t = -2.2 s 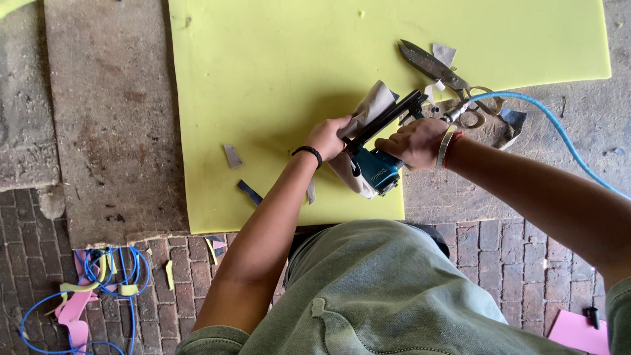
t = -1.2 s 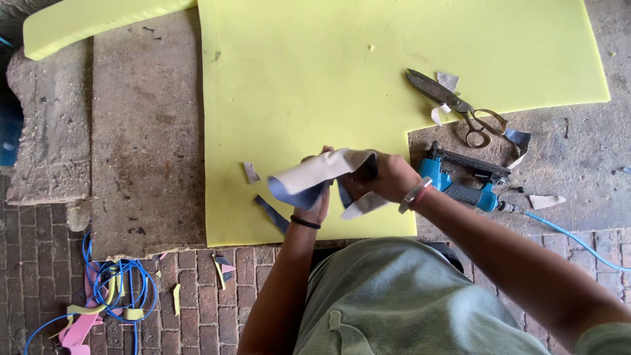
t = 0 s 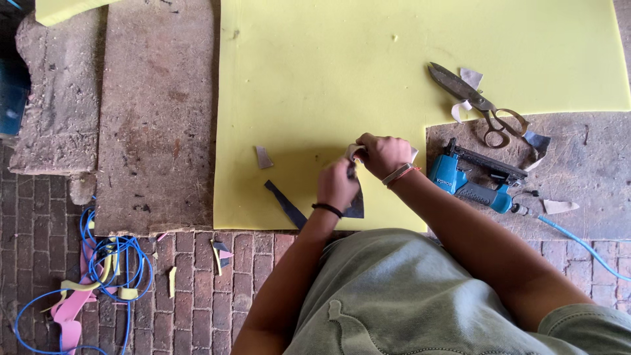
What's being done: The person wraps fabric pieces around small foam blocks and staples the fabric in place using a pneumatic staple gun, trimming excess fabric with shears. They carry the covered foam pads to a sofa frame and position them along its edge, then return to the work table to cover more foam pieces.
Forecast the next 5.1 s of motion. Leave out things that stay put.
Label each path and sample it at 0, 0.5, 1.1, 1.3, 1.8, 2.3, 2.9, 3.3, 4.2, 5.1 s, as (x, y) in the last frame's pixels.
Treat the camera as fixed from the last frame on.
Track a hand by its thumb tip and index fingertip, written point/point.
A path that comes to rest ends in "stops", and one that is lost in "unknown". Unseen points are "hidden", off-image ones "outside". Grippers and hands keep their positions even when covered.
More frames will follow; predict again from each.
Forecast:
blue pneumatic staple gun: (471, 179) (471, 179) (471, 179) (471, 179) (471, 179) (453, 183) (381, 180) (381, 181) (498, 194) (498, 194)
large metal shears: (478, 102) (478, 102) (478, 102) (478, 102) (478, 102) (478, 102) (478, 102) (478, 102) (480, 97) (414, 211)
block wrapped in beige fabric: (357, 168) (368, 161) (368, 163) (362, 171) (360, 171) (360, 167) (350, 176) (350, 173) (372, 164) (364, 166)
left hand: (354, 173)/(353, 167) (358, 183)/(361, 179) (360, 190)/(358, 182) (338, 161)/(335, 149) (352, 168)/(341, 151) (343, 166)/(327, 147) (344, 172)/(340, 156) (344, 176)/(337, 155) (363, 170)/(353, 155) (348, 161)/(362, 155)
right hand: (356, 153)/(361, 143) (376, 178)/(377, 173) (354, 166)/(356, 157) (353, 164)/(356, 156) (371, 172)/(371, 170) (443, 209)/(460, 169) (369, 197)/(373, 200) (370, 197)/(373, 199) (488, 131)/(490, 111) (425, 240)/(444, 237)

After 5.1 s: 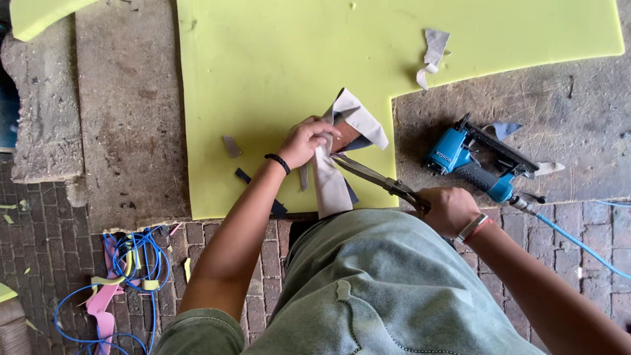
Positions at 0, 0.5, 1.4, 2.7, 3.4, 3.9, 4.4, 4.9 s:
large metal shears: (386, 183) (375, 186) (378, 181) (394, 159) (387, 170) (375, 170) (380, 164) (412, 149)
block wrapped in beige fabric: (339, 143) (337, 151) (337, 142) (343, 153) (342, 124) stops
left hand: (321, 139)/(334, 131) (320, 144)/(325, 141) (322, 137)/(322, 131) (312, 138)/(309, 130) (325, 126)/(320, 124) (320, 136)/(319, 131) (321, 132)/(319, 129) (327, 122)/(321, 124)
right hand: (406, 213)/(427, 208) (385, 212)/(403, 208) (391, 209)/(412, 208) (404, 194)/(423, 195) (394, 204)/(402, 209) (380, 200)/(388, 205) (387, 195)/(402, 199) (424, 184)/(439, 182)

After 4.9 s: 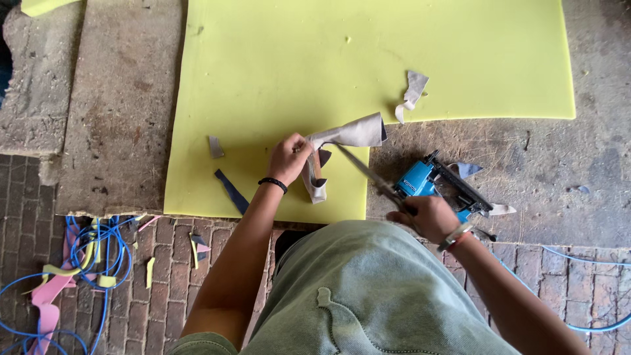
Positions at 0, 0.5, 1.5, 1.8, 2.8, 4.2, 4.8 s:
blue pneumatic staple gun: (434, 185) (434, 185) (328, 167) (318, 161) (343, 174) (341, 160) (341, 160)
large metal shears: (380, 181) (424, 121) (412, 130) stops
block wrapped in beige fabric: (325, 153) (321, 149) (337, 149) (338, 152) (337, 169) (299, 168) (298, 165)
left hand: (310, 146)/(305, 146) (313, 138)/(309, 135) (320, 153)/(315, 158) (320, 158)/(317, 158) (324, 162)/(327, 162) (289, 160)/(283, 153) (288, 165)/(285, 159)
right hand: (390, 215)/(404, 215) (432, 160)/(444, 150) (346, 192)/(343, 173) (345, 192)/(339, 174) (376, 213)/(367, 181) (302, 158)/(300, 145) (297, 156)/(299, 147)

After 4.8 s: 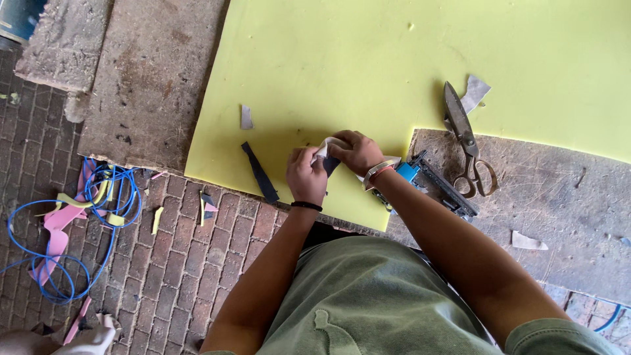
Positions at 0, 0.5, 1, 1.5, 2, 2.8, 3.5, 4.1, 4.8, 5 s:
blue pneumatic staple gun: (428, 181) (428, 181) (428, 181) (428, 181) (428, 181) (354, 209) (339, 165) (426, 181) (437, 195) (437, 195)
block wrapped in beige fabric: (329, 156) (336, 153) (347, 161) (343, 165) (338, 159) (346, 169) (335, 181) (330, 144) (331, 160) (325, 163)
left hand: (320, 154)/(318, 147) (334, 165)/(338, 164) (333, 175)/(334, 177) (330, 147)/(330, 133) (331, 146)/(324, 140) (340, 154)/(336, 144) (340, 167)/(337, 147) (324, 131)/(327, 116) (324, 159)/(326, 139) (327, 156)/(330, 145)
right hand: (331, 146)/(334, 136) (336, 147)/(335, 131) (336, 157)/(331, 156) (336, 150)/(335, 147) (345, 181)/(341, 179) (372, 223)/(387, 212) (348, 178)/(360, 180) (408, 196)/(430, 167) (350, 154)/(355, 123) (329, 160)/(325, 138)

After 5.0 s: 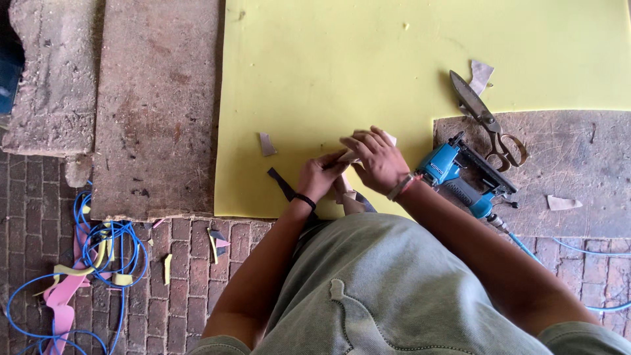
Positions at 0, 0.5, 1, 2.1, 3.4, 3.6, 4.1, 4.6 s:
blue pneumatic staple gun: (463, 177) (463, 177) (463, 177) (463, 177) (365, 185) (361, 186) (385, 195) (428, 182)
block wrapped in beige fabric: (347, 170) (354, 169) (359, 169) (362, 173) (357, 162) (358, 159) (351, 170) (360, 168)
left hand: (345, 163)/(344, 151) (344, 170)/(350, 153) (347, 167)/(346, 159) (338, 169)/(337, 169) (340, 161)/(335, 168) (341, 164)/(335, 169) (337, 167)/(333, 172) (344, 165)/(339, 168)
right hand: (354, 165)/(348, 145) (360, 177)/(361, 175) (374, 181)/(372, 179) (346, 169)/(344, 171) (375, 198)/(379, 188) (373, 197)/(376, 190) (396, 206)/(395, 192) (415, 202)/(427, 192)

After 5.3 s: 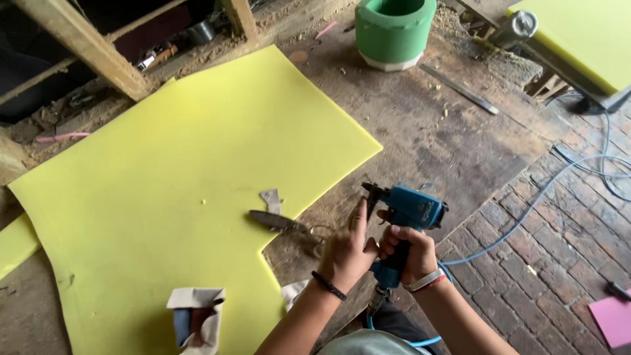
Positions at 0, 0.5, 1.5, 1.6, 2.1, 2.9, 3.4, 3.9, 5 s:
blue pneumatic staple gun: (404, 222) (451, 192) (471, 97) (471, 91) (465, 94) (460, 85) (456, 83) (445, 92) (320, 240)
green foam container: (393, 30) (393, 30) (377, 33) (386, 42) (372, 61) stops
strip of metal staples: hidden hidden hidden hidden hidden (383, 58) (368, 22) (426, 87) hidden
left hand: (368, 242)/(358, 198) (413, 207)/(410, 172) (383, 71)/(384, 55) (390, 82)/(393, 69) (382, 71)/(379, 75) (382, 57)/(379, 56) (376, 24)/(369, 20) (430, 90)/(417, 101) (296, 284)/(328, 269)
right hand: (395, 229)/(379, 213) (445, 195)/(428, 184) (478, 94)/(459, 93) (478, 90)/(459, 90) (475, 92)/(459, 91) (470, 83)/(453, 83) (464, 79)/(445, 78) (453, 92)/(435, 91) (328, 233)/(305, 241)

